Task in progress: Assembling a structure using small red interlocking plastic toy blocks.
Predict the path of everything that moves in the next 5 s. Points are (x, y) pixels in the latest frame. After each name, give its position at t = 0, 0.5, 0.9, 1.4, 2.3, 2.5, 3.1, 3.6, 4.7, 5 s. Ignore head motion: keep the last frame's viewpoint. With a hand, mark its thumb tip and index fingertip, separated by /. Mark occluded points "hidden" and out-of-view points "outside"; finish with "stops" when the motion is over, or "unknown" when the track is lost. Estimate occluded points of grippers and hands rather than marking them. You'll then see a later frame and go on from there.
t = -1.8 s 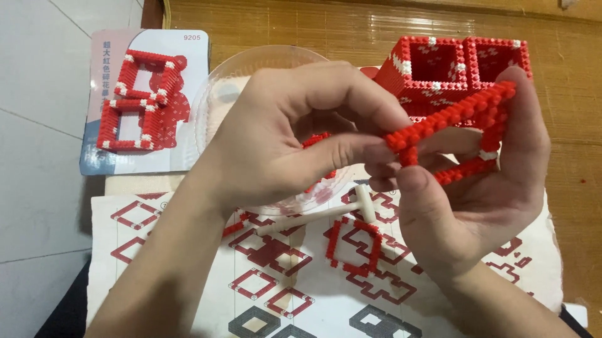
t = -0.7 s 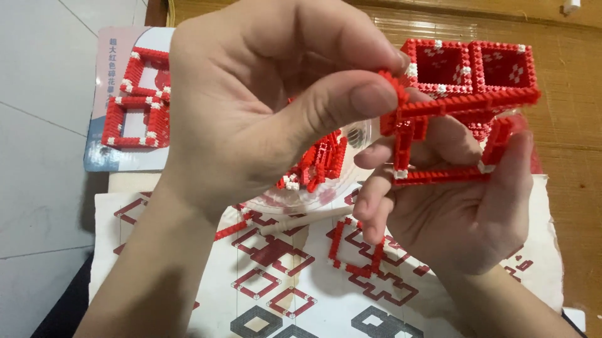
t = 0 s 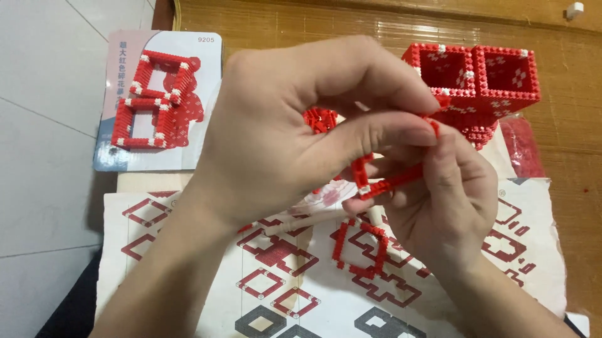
red and white block frame: (400, 164) (402, 172) (410, 166) (409, 168) (406, 163) (405, 164) (417, 168) (422, 171) (418, 169) (415, 169)
left hand: (424, 125)/(421, 108) (416, 132)/(427, 106) (414, 144)/(428, 131) (411, 148)/(422, 133) (408, 144)/(419, 133) (405, 140)/(415, 136) (420, 146)/(453, 102) (422, 149)/(446, 112) (414, 142)/(434, 121) (417, 137)/(435, 112)
right hand: (446, 143)/(402, 136) (423, 168)/(418, 126) (415, 164)/(412, 132) (412, 164)/(412, 132) (408, 160)/(417, 129) (405, 162)/(415, 131) (434, 155)/(425, 139) (435, 153)/(426, 139) (426, 148)/(418, 135) (428, 148)/(420, 137)

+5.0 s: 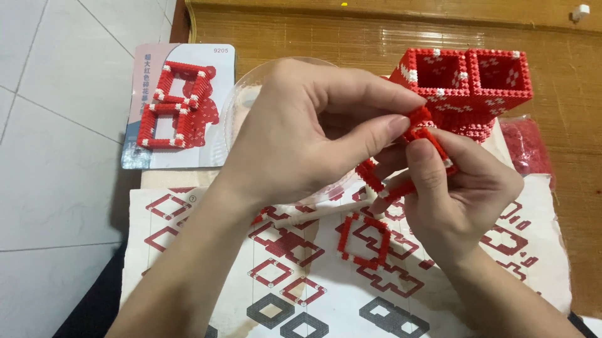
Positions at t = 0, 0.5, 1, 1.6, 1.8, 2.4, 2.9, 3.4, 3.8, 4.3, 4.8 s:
red and white block frame: (407, 158) (375, 158) (373, 150) (379, 156) (381, 149) (379, 129) (376, 119) (399, 106) (388, 90) (380, 96) (368, 98)
straight red block strip: hidden hidden hidden hidden hidden hidden hidden hidden hidden (348, 88) (334, 88)
left hand: (404, 126)/(419, 105) (384, 118)/(399, 104) (367, 127)/(380, 113) (383, 116)/(390, 126) (385, 116)/(398, 117) (376, 99)/(393, 98) (371, 92)/(389, 86) (387, 100)/(397, 92) (374, 93)/(374, 85) (333, 98)/(351, 81) (332, 104)/(345, 87)
right hand: (421, 141)/(414, 132) (406, 151)/(375, 139) (402, 152)/(375, 139) (400, 150)/(386, 140) (399, 139)/(390, 132) (387, 128)/(378, 117) (387, 115)/(380, 103) (406, 110)/(401, 94) (401, 82)/(393, 70) (342, 124)/(357, 99) (343, 127)/(358, 106)

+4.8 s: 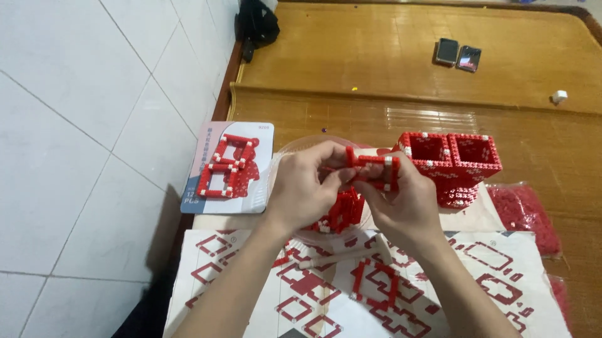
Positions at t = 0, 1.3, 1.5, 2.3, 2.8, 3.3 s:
red and white block frame: (374, 167) (384, 164) (384, 164) (412, 159) (424, 182) (416, 188)
straight red block strip: (350, 160) (359, 159) (360, 157) (365, 164) (377, 185) (374, 190)
left hand: (349, 170)/(358, 160) (359, 171)/(366, 160) (362, 167)/(365, 165) (371, 183)/(371, 148) (381, 192)/(384, 149) (375, 194)/(377, 156)
right hand: (357, 186)/(367, 172) (365, 178)/(380, 160) (366, 176)/(381, 162) (386, 174)/(420, 131) (407, 182)/(421, 163) (425, 174)/(404, 178)

